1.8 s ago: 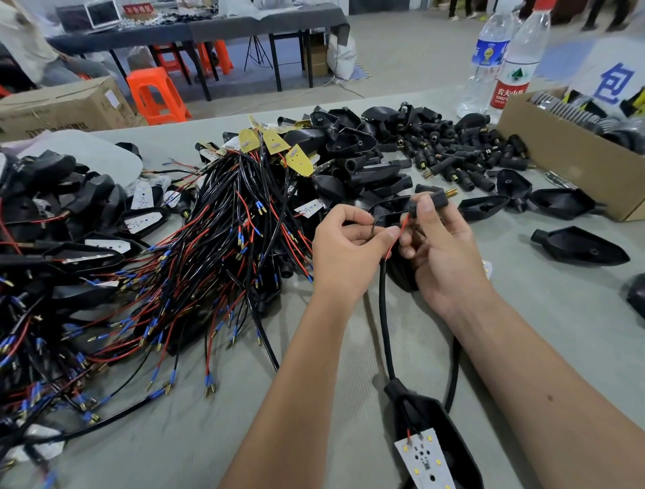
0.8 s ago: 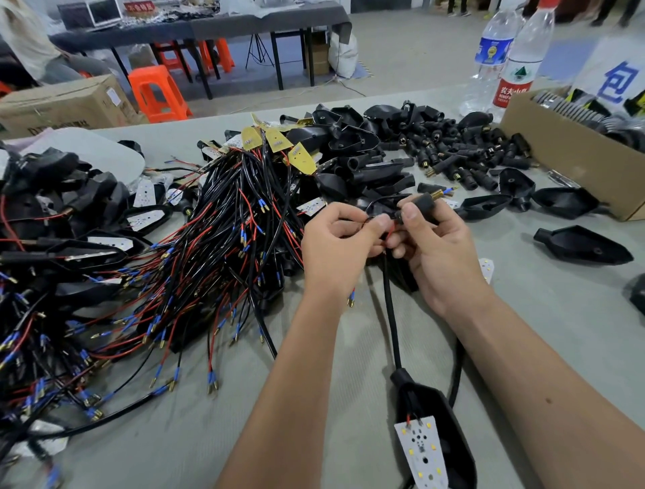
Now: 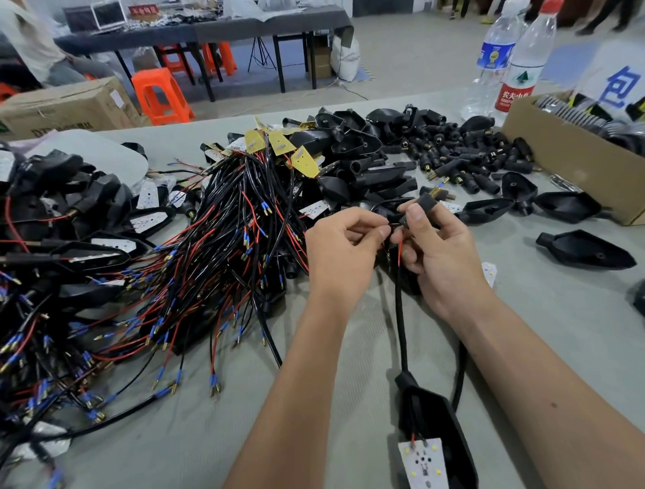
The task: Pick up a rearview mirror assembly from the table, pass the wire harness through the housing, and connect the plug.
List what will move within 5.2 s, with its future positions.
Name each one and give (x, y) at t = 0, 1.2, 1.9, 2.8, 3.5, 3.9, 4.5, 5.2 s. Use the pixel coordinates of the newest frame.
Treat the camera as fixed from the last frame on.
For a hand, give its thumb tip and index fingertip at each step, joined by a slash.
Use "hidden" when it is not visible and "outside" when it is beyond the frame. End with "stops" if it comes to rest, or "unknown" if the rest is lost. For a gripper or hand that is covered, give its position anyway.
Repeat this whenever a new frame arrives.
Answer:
black mirror housing with wired LED board: (435, 436) (431, 431) (433, 436) (428, 433) (420, 415) (423, 413) (420, 413) (418, 409)
black stem plug with brass tip: (422, 206) (419, 205) (396, 212) (366, 239) (377, 230) (373, 240) (373, 243) (372, 247)
left hand: (382, 234)/(389, 227) (384, 232)/(382, 238) (386, 212)/(388, 208) (344, 198)/(359, 205) (369, 193)/(372, 204) (364, 201)/(365, 209) (364, 193)/(362, 204) (372, 196)/(373, 212)
right hand: (414, 206)/(403, 212) (409, 207)/(393, 221) (382, 217)/(378, 224) (352, 249)/(376, 252) (371, 231)/(392, 259) (376, 232)/(367, 213) (372, 231)/(369, 226) (373, 234)/(371, 232)

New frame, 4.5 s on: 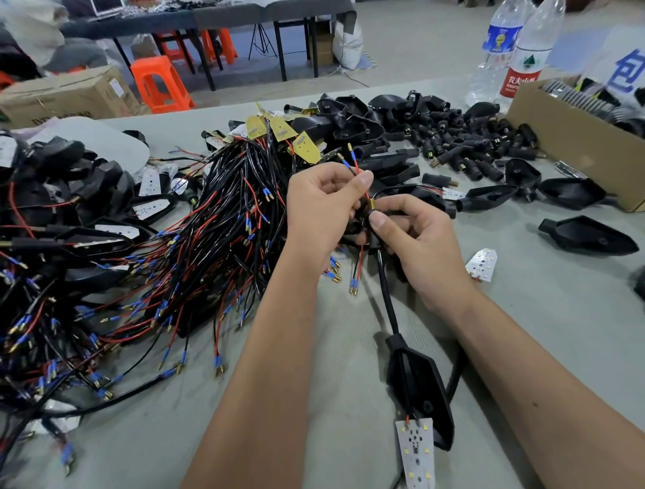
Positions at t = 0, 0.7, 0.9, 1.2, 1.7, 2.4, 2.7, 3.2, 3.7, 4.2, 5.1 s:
black mirror housing with wired LED board: (419, 393) (417, 390) (418, 388) (411, 381) (325, 317) (324, 308) (322, 306) (323, 307) (323, 304) (310, 307) (311, 297)
black stem plug with brass tip: (374, 228) (373, 232) (389, 217) (411, 205) (419, 201) (401, 207) (399, 208) (399, 204) (393, 205) (403, 202) (399, 206)
left hand: (365, 178)/(364, 189) (373, 181)/(375, 197) (366, 178)/(373, 199) (398, 259)/(391, 260) (369, 229)/(375, 223) (365, 221)/(375, 216) (361, 221)/(377, 216) (372, 217)/(376, 213) (361, 213)/(368, 214) (352, 231)/(357, 228) (356, 228)/(361, 225)
right hand: (373, 216)/(371, 211) (374, 219)/(373, 217) (392, 203)/(396, 208) (419, 192)/(416, 199) (428, 191)/(422, 200) (412, 196)/(410, 200) (409, 199)/(411, 200) (409, 202)/(407, 198) (398, 209)/(396, 192) (410, 202)/(408, 190) (404, 204)/(399, 194)

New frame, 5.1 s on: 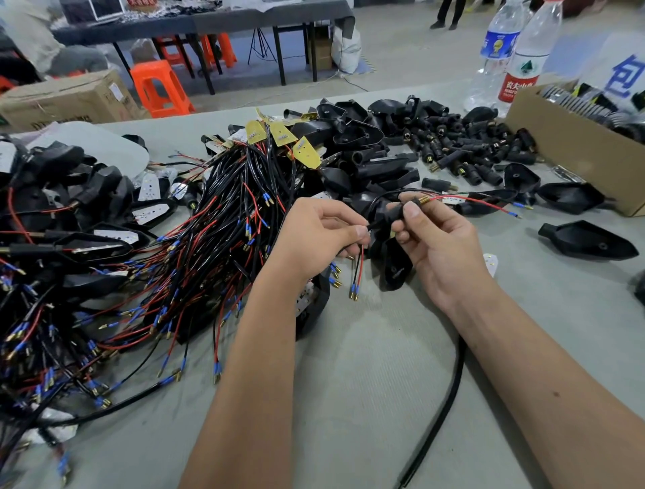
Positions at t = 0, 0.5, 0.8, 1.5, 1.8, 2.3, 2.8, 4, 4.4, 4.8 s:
black mirror housing with wired LED board: (311, 302) (321, 289) (318, 288) (336, 273) (343, 270) (329, 257) (326, 261) (318, 275) (346, 265) (343, 257)
black stem plug with brass tip: (399, 211) (411, 207) (408, 209) (400, 211) (418, 204) (426, 200) (411, 208) (369, 224) (391, 215) (391, 216)
left hand: (357, 233)/(361, 231) (353, 236)/(357, 236) (351, 237)/(355, 238) (350, 210)/(359, 233) (355, 244)/(365, 242) (356, 243)/(370, 231) (348, 236)/(369, 245) (359, 237)/(352, 233) (367, 245)/(361, 228) (367, 258)/(364, 232)
right hand: (405, 209)/(400, 199) (416, 204)/(412, 199) (413, 205)/(409, 201) (406, 209)/(400, 202) (425, 203)/(415, 191) (431, 208)/(420, 182) (426, 198)/(408, 192) (422, 192)/(405, 203) (396, 212)/(391, 210) (400, 210)/(388, 207)

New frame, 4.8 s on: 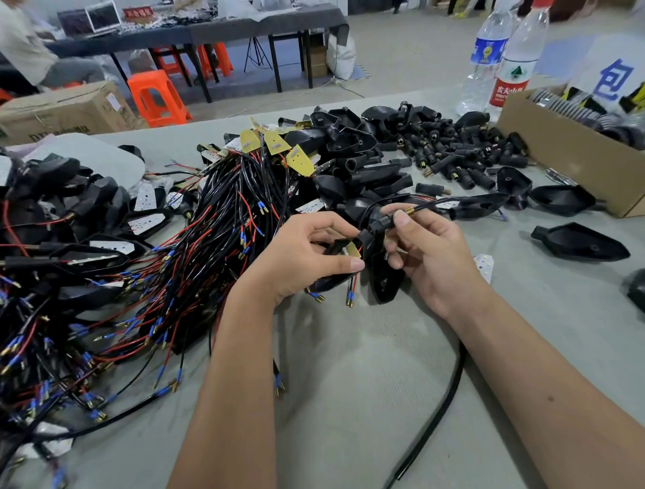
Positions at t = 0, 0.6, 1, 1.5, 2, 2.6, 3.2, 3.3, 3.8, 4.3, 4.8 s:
black mirror housing with wired LED board: (338, 264) (335, 246) (338, 243) (348, 235) (357, 239) (369, 235) (362, 225) (364, 223) (360, 228) (357, 227) (335, 204)
black stem plug with brass tip: (384, 222) (377, 228) (377, 227) (398, 222) (399, 218) (408, 220) (413, 215) (413, 214) (407, 218) (405, 221) (380, 217)
left hand: (361, 265)/(357, 238) (358, 258)/(363, 224) (360, 249)/(359, 226) (358, 250)/(350, 220) (371, 249)/(356, 242) (362, 220)/(358, 231) (355, 207)/(331, 224) (359, 207)/(331, 217) (348, 227)/(350, 223) (345, 224)/(346, 225) (322, 189)/(330, 204)
right hand: (393, 216)/(381, 214) (382, 230)/(372, 220) (380, 229)/(368, 222) (382, 225)/(383, 224) (384, 224)/(388, 218) (390, 220)/(396, 218) (397, 218)/(405, 208) (397, 217)/(404, 209) (395, 216)/(398, 214) (417, 202)/(391, 213) (406, 202)/(381, 211)

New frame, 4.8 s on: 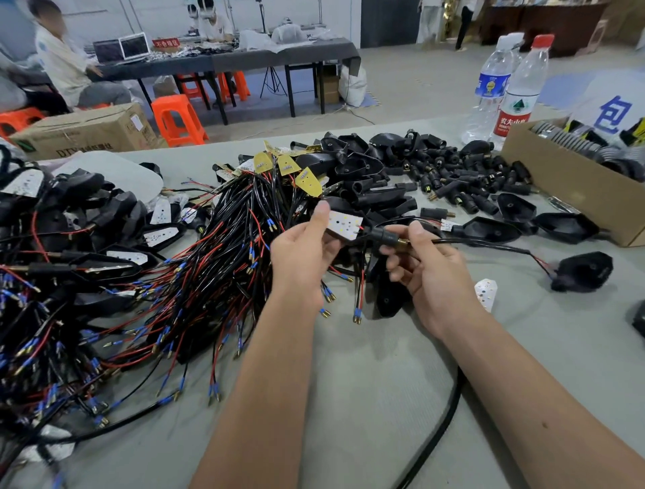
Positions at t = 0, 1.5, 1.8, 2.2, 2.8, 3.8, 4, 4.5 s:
black mirror housing with wired LED board: (341, 224) (259, 215) (257, 212) (223, 211) (228, 214) (230, 217) (232, 216) (226, 215)
black stem plug with brass tip: (384, 238) (303, 232) (300, 229) (273, 220) (276, 224) stops
left hand: (328, 209)/(336, 224) (277, 222)/(277, 221) (276, 218)/(276, 219) (246, 212)/(247, 213) (251, 217)/(251, 218) (251, 221)/(251, 222) (253, 221)/(253, 224) (248, 220)/(249, 222)
right hand: (409, 224)/(385, 232) (371, 259)/(371, 253) (376, 253)/(371, 250) (372, 249)/(376, 253) (399, 255)/(384, 248) (398, 256)/(392, 264) (400, 253)/(394, 260) (405, 256)/(396, 263)

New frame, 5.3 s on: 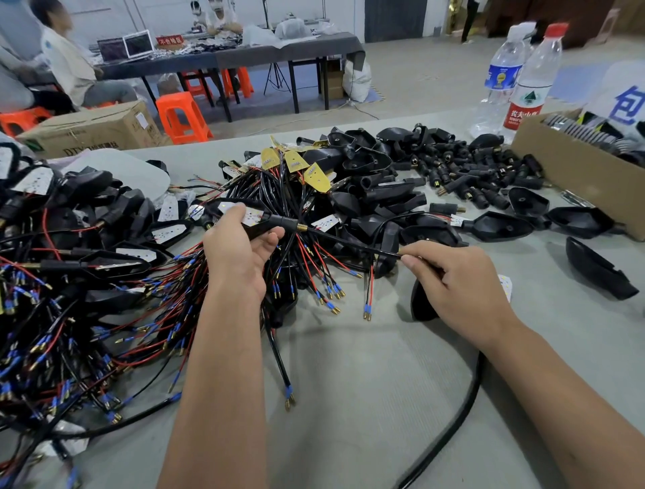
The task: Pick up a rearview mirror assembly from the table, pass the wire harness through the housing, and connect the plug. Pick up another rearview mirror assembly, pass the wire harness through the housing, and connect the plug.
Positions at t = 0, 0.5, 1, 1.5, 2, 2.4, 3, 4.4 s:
black mirror housing with wired LED board: (238, 214) (242, 214) (241, 215) (244, 215) (241, 214) (255, 192) (241, 175) hidden
black stem plug with brass tip: (284, 223) (289, 225) (286, 226) (291, 227) (287, 227) (296, 210) hidden hidden
left hand: (245, 208)/(254, 214) (237, 207)/(252, 213) (235, 209)/(250, 214) (240, 210)/(253, 214) (236, 209)/(251, 214) (281, 200)/(275, 202) (226, 202)/(236, 197) (219, 206)/(233, 200)
right hand: (408, 254)/(399, 257) (409, 252)/(407, 262) (406, 252)/(395, 250) (399, 253)/(391, 254) (397, 256)/(392, 262) (387, 258)/(382, 264) (221, 200)/(228, 222) (251, 192)/(250, 186)

